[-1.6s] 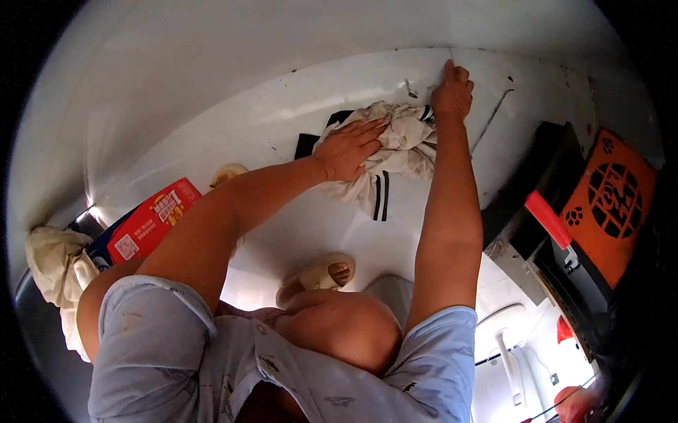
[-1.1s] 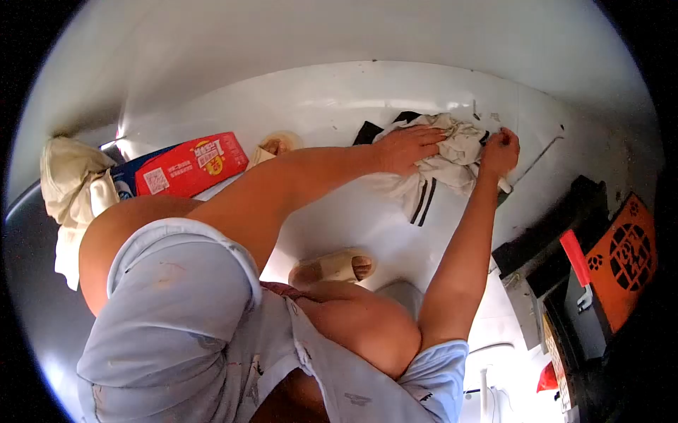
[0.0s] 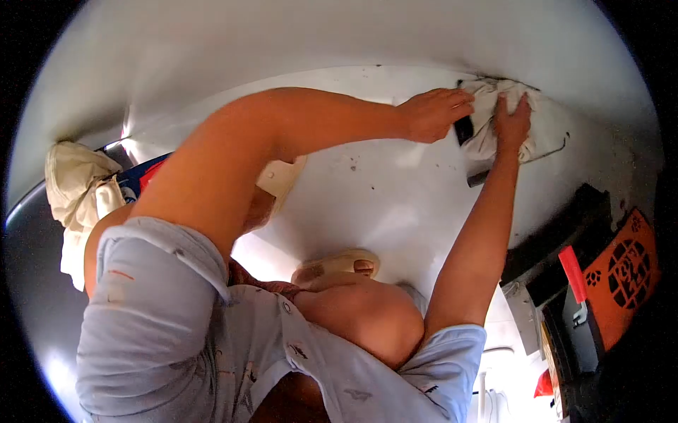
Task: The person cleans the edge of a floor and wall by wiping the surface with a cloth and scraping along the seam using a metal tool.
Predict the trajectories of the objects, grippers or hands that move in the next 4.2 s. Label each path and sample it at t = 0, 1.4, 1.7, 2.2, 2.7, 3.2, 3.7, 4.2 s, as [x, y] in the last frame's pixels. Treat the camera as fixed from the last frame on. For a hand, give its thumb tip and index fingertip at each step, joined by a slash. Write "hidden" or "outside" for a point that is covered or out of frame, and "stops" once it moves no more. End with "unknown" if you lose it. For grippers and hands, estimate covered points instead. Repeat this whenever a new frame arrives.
white cloth with black trim: [500, 114] [474, 133] [438, 151] [427, 205] [571, 207] [567, 211] [566, 211] [559, 214]
left hand: [448, 122]/[471, 107] [448, 139]/[466, 104] [403, 164]/[426, 149] [407, 211]/[428, 199] [494, 202]/[513, 194] [471, 179]/[483, 179] [459, 193]/[468, 195] [457, 198]/[463, 200]
right hand: [496, 91]/[521, 91] [480, 103]/[502, 91] [433, 148]/[452, 124] [434, 202]/[450, 171] [580, 206]/[601, 205] [573, 218]/[589, 222] [571, 221]/[581, 222] [562, 228]/[579, 222]

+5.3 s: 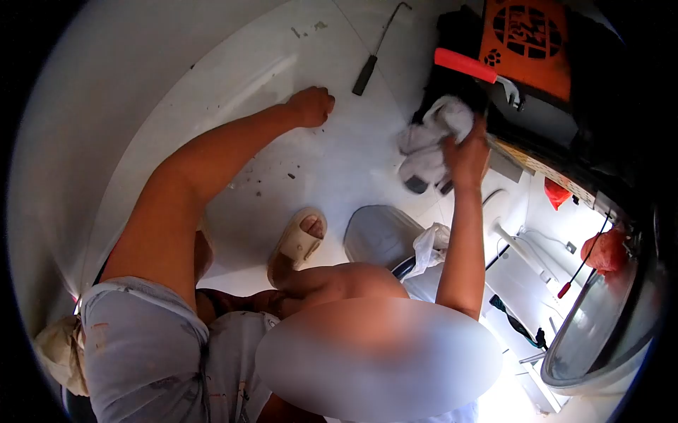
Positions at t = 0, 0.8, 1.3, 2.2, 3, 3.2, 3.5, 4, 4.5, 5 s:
white cloth with black trim: [434, 142] [463, 174] [473, 158] [472, 179] [463, 161] [434, 147] [422, 81] [388, 124] [353, 77] [359, 6]
metal hook tool with black handle: [378, 47] [378, 47] [378, 47] [378, 47] [378, 47] [378, 49] [339, 41] [312, 29] [297, 18] [292, 22]
left hand: [320, 114]/[325, 112] [316, 112]/[323, 110] [320, 116]/[324, 113] [324, 117]/[325, 108] [364, 104]/[386, 90] [356, 98]/[372, 88] [318, 78]/[333, 65] [296, 73]/[313, 56] [273, 64]/[286, 40] [274, 64]/[285, 42]
right hand: [450, 138]/[471, 115] [496, 177]/[488, 172] [486, 150]/[488, 150] [506, 174]/[499, 171] [468, 161]/[476, 153] [447, 148]/[458, 138] [448, 88]/[467, 76] [397, 133]/[411, 113] [373, 63]/[392, 44] [365, 10]/outside

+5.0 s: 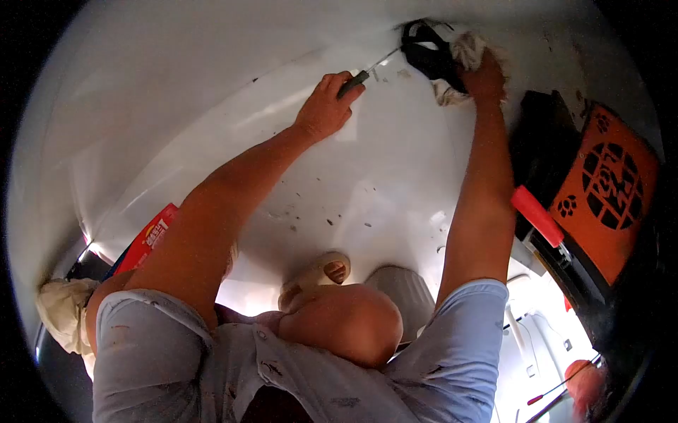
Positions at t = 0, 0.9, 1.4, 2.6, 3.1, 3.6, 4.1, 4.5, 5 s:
white cloth with black trim: [450, 60] [469, 123] [422, 188] [419, 113] [272, 205] [413, 76] [256, 177] [456, 117] [414, 80]
metal hook tool with black handle: [375, 66] [378, 69] [376, 73] [401, 82] [334, 75] [318, 46] [335, 75] [339, 65] [327, 57]
left hand: [344, 106]/[361, 86] [346, 105]/[364, 87] [347, 104]/[365, 89] [356, 120]/[374, 123] [283, 114]/[303, 117] [261, 86]/[279, 93] [278, 100]/[299, 104] [284, 96]/[303, 102] [271, 96]/[293, 100]
right hand: [455, 68]/[487, 49] [474, 129]/[509, 118] [417, 203]/[452, 201] [434, 102]/[464, 91] [257, 191]/[241, 165] [427, 65]/[465, 55] [269, 176]/[248, 149] [458, 125]/[493, 120] [415, 83]/[438, 54]

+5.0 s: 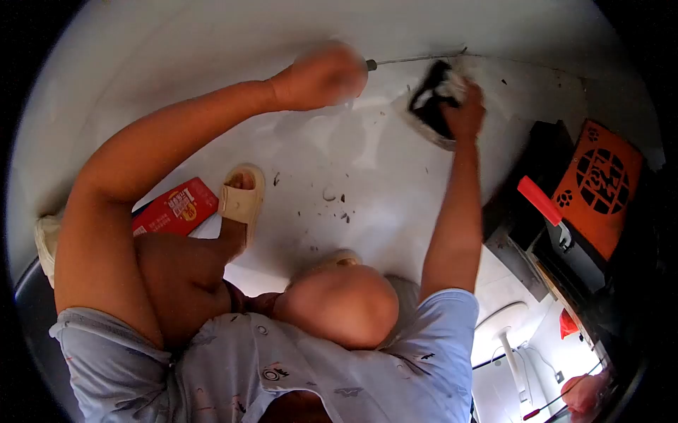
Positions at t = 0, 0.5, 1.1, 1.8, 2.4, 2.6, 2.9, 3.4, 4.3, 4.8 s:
white cloth with black trim: [440, 100] [344, 172] [445, 156] [513, 201] [495, 220] [501, 232] [512, 229] [493, 270] [448, 221] [435, 226]
metal hook tool with black handle: [387, 61] [399, 72] [410, 85] [429, 102] [413, 101] [411, 98] [409, 98] [411, 103] [440, 152] [476, 191]
left hand: [335, 84]/[352, 90] [350, 87]/[362, 93] [364, 94]/[376, 101] [383, 108]/[392, 115] [365, 107]/[369, 111] [367, 104]/[367, 105] [367, 108]/[366, 106] [365, 110]/[367, 113] [395, 156]/[404, 163] [444, 213]/[463, 198]
right hand: [440, 103]/[462, 80] [367, 160]/[371, 136] [438, 181]/[464, 157] [509, 199]/[532, 199] [487, 231]/[513, 234] [501, 246]/[534, 242] [512, 245]/[544, 240] [516, 284]/[524, 287] [455, 240]/[476, 215] [437, 227]/[454, 205]

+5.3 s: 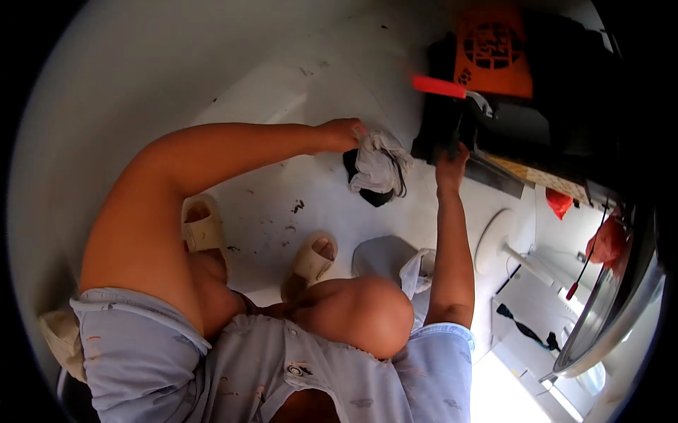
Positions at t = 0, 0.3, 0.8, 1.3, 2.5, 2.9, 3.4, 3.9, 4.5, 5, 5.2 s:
white cloth with black trim: [376, 169] [376, 169] [376, 169] [376, 169] [376, 169] [376, 169] [376, 169] [368, 123] [315, 88] [365, 57] [315, 65]
metal hook tool with black handle: [459, 125] [461, 121] [459, 121] [424, 99] [390, 71] [392, 71] [305, 108] [280, 86] [261, 83] [243, 82] [250, 66]
left hand: [356, 145]/[364, 135] [324, 137]/[332, 131] [323, 137]/[329, 134] [307, 128]/[306, 132] [295, 125]/[297, 125] [291, 120]/[287, 122] [309, 111]/[314, 116] [281, 87]/[291, 90] [261, 83]/[267, 88] [241, 84]/[248, 89] [250, 68]/[256, 72]
right hand: [444, 151]/[460, 141] [446, 150]/[464, 141] [447, 152]/[463, 140] [423, 132]/[435, 115] [388, 96]/[395, 83] [389, 99]/[398, 84] [326, 140]/[337, 121] [383, 97]/[395, 82] [292, 109]/[280, 88] [360, 36]/[384, 24] [312, 51]/[329, 30]

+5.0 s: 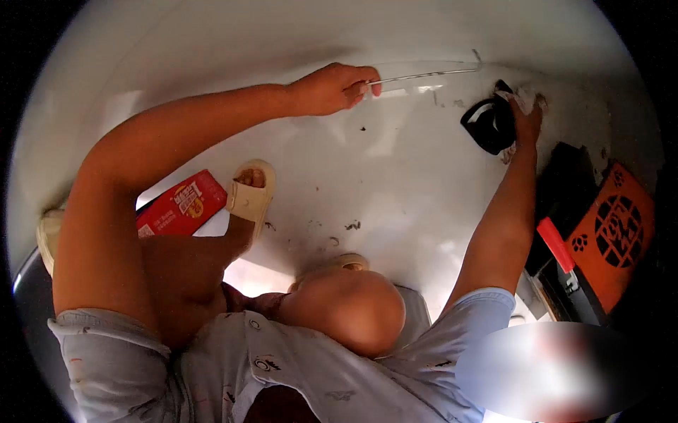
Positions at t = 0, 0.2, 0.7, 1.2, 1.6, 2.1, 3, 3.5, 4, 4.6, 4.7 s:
white cloth with black trim: [500, 118] [452, 101] [331, 198] [454, 172] [498, 215] [457, 247] [489, 284] [447, 234] [376, 211] [433, 138] [407, 133]
metal hook tool with black handle: [371, 84] [389, 71] [408, 98] [396, 101] [415, 116] [388, 112] [410, 122] [419, 118] [399, 86] [413, 67] [413, 67]
left hand: [367, 85]/[372, 95] [388, 75]/[392, 82] [402, 103]/[411, 110] [397, 102]/[400, 112] [414, 116]/[415, 126] [381, 114]/[388, 123] [406, 123]/[407, 132] [409, 122]/[414, 124] [383, 93]/[397, 96] [400, 82]/[419, 84] [402, 82]/[420, 86]
right hand: [507, 93]/[534, 95] [455, 82]/[483, 70] [346, 183]/[345, 160] [427, 172]/[464, 158] [493, 210]/[506, 200] [461, 243]/[467, 239] [496, 289]/[522, 284] [458, 238]/[478, 212] [358, 207]/[351, 179] [432, 101]/[458, 87] [394, 95]/[417, 76]

